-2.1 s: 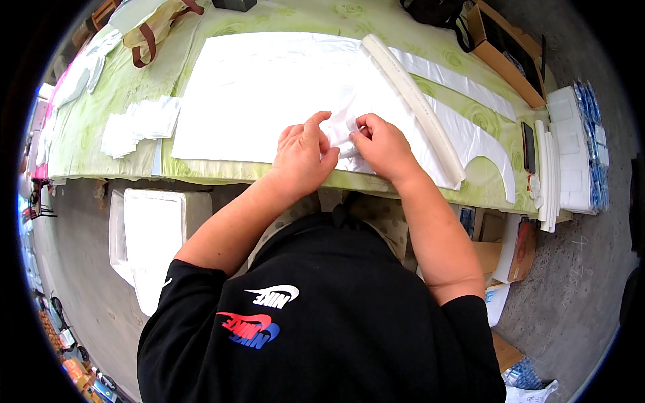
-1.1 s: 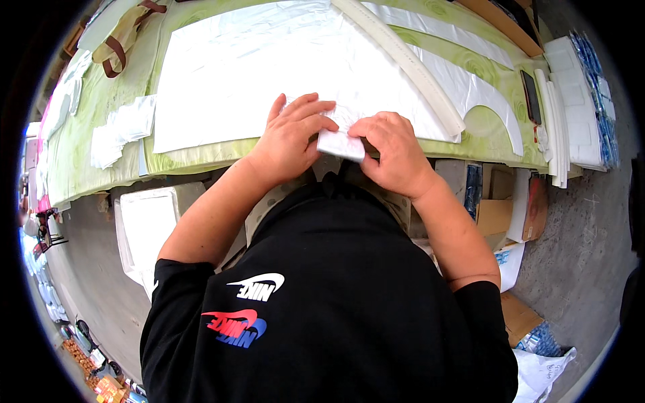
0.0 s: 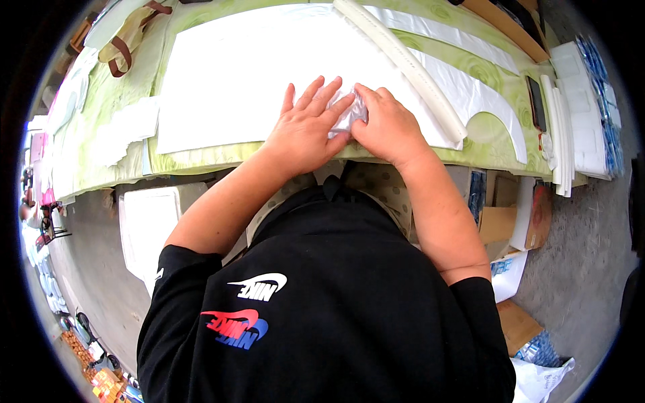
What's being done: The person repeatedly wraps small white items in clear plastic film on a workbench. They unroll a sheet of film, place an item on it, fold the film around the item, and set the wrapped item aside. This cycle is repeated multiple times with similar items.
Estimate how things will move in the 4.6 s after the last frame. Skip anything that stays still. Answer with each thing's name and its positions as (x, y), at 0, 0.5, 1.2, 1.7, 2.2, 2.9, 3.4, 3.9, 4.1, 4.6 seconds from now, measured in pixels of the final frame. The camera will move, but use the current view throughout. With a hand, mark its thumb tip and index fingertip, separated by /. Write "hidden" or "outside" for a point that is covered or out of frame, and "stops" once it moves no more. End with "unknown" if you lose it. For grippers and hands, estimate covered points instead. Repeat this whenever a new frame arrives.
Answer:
long off-white rolling tube: (407, 62) (407, 62) (407, 62) (407, 62) (407, 62) (407, 62) (407, 62) (397, 61) (381, 69) (413, 78)
small folded white plastic packet: (348, 113) (321, 179) (223, 41) (201, 25) (202, 22) (201, 27) (199, 19) (190, 16) stops
left hand: (343, 129)/(350, 96) (312, 164)/(318, 164) (207, 40)/(211, 30) (187, 19)/(190, 8) (204, 21)/(204, 7) outside (208, 29)/(205, 12) (267, 93)/(275, 56) (372, 120)/(389, 80) (434, 132)/(444, 111)
right hand: (360, 120)/(361, 88) (327, 165)/(322, 135) (337, 130)/(336, 116) (340, 134)/(337, 123) (342, 134)/(338, 123) (343, 135)/(339, 126) (341, 133)/(337, 124) (421, 136)/(433, 104) (375, 154)/(393, 118) (401, 156)/(408, 134)

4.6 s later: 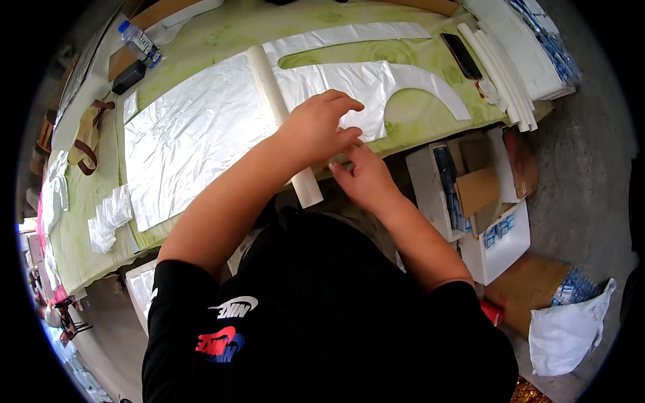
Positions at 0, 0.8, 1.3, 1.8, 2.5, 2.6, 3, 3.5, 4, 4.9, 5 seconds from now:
long off-white rolling tube: (279, 113) (279, 113) (279, 113) (279, 113) (243, 132) (252, 131) (226, 140) (202, 150) (180, 165) (134, 176) (133, 179)
white plastic film apron: (242, 116) (333, 88) (337, 103) (237, 130) (210, 136) (208, 135) (214, 114) (210, 129) (206, 136) (144, 158) (140, 160)
left hand: (352, 132)/(356, 108) (343, 107)/(339, 108) (344, 47)/(342, 51) (180, 134)/(171, 122) (253, 131)/(248, 103) (255, 131)/(254, 104) (247, 147)/(247, 130) (206, 166)/(195, 143) (192, 167)/(193, 154) (156, 179)/(126, 164) (153, 181)/(125, 166)
right hand: (335, 166)/(334, 143) (380, 80)/(393, 51) (379, 82)/(387, 55) (407, 76)/(427, 64) (282, 178)/(270, 164) (285, 172)/(273, 157) (288, 122)/(282, 95) (229, 148)/(218, 117) (215, 216)/(206, 205) (252, 217)/(245, 212) (253, 217)/(246, 212)

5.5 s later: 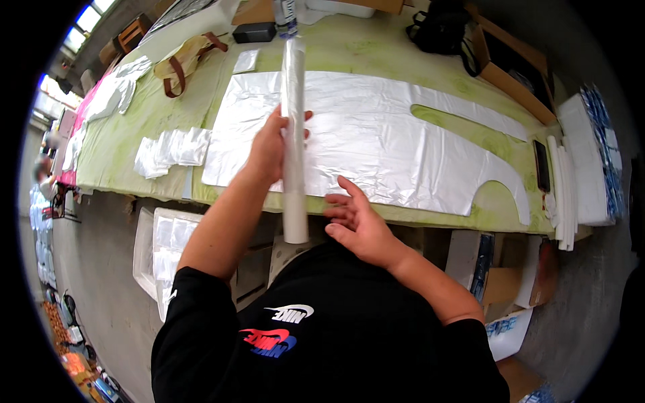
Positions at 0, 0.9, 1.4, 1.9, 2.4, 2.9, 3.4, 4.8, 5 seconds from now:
long off-white rolling tube: (294, 146) (401, 216) (381, 151) (404, 149) stops
white plastic film apron: (293, 116) (335, 98) (329, 179) (351, 184) (351, 174) (346, 166) (344, 176) stops
left hand: (285, 120)/(292, 101) (340, 85)/(336, 79) (337, 174)/(343, 163) (344, 221)/(360, 217) (339, 202)/(345, 168) (336, 188)/(334, 151) (359, 202)/(342, 155) (333, 185)/(326, 150) (342, 189)/(336, 152)
right hand: (329, 227)/(337, 185) (429, 294)/(425, 259) (425, 209)/(426, 179) (383, 218)/(373, 190) (362, 192)/(362, 190) (358, 174)/(370, 163) (357, 185)/(362, 172) (362, 178)/(369, 180) (361, 175)/(369, 179)

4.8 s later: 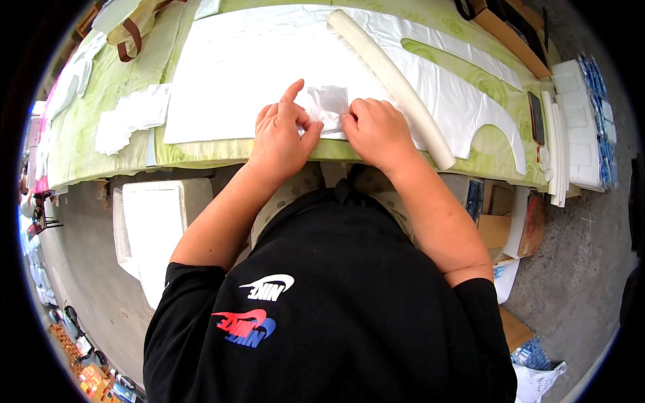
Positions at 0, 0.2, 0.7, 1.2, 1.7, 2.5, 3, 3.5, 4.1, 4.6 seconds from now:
long off-white rolling tube: (397, 86) (397, 86) (397, 86) (397, 86) (397, 86) (397, 86) (397, 86) (415, 111) (444, 122) (444, 122)
white plastic film apron: (328, 109) (330, 112) (332, 114) (306, 178) (283, 86) (220, 2) stops
white plastic film apron: (321, 66) (321, 66) (321, 66) (321, 66) (321, 66) (321, 66) (321, 66) (321, 66) (414, 96) (409, 77)
left hand: (316, 126)/(306, 87) (326, 130)/(318, 87) (326, 155)/(322, 118) (302, 170)/(309, 163) (265, 97)/(267, 82) (233, 8)/outside (367, 89)/(369, 49) (426, 123)/(438, 97) (445, 120)/(439, 116) (461, 68)/(450, 62)
right hand: (349, 116)/(356, 120) (348, 113)/(356, 118) (342, 113)/(339, 88) (324, 163)/(321, 143) (339, 128)/(342, 113) (337, 142)/(334, 132) (398, 163)/(406, 126) (419, 160)/(424, 139) (448, 163)/(453, 149) (441, 109)/(460, 78)

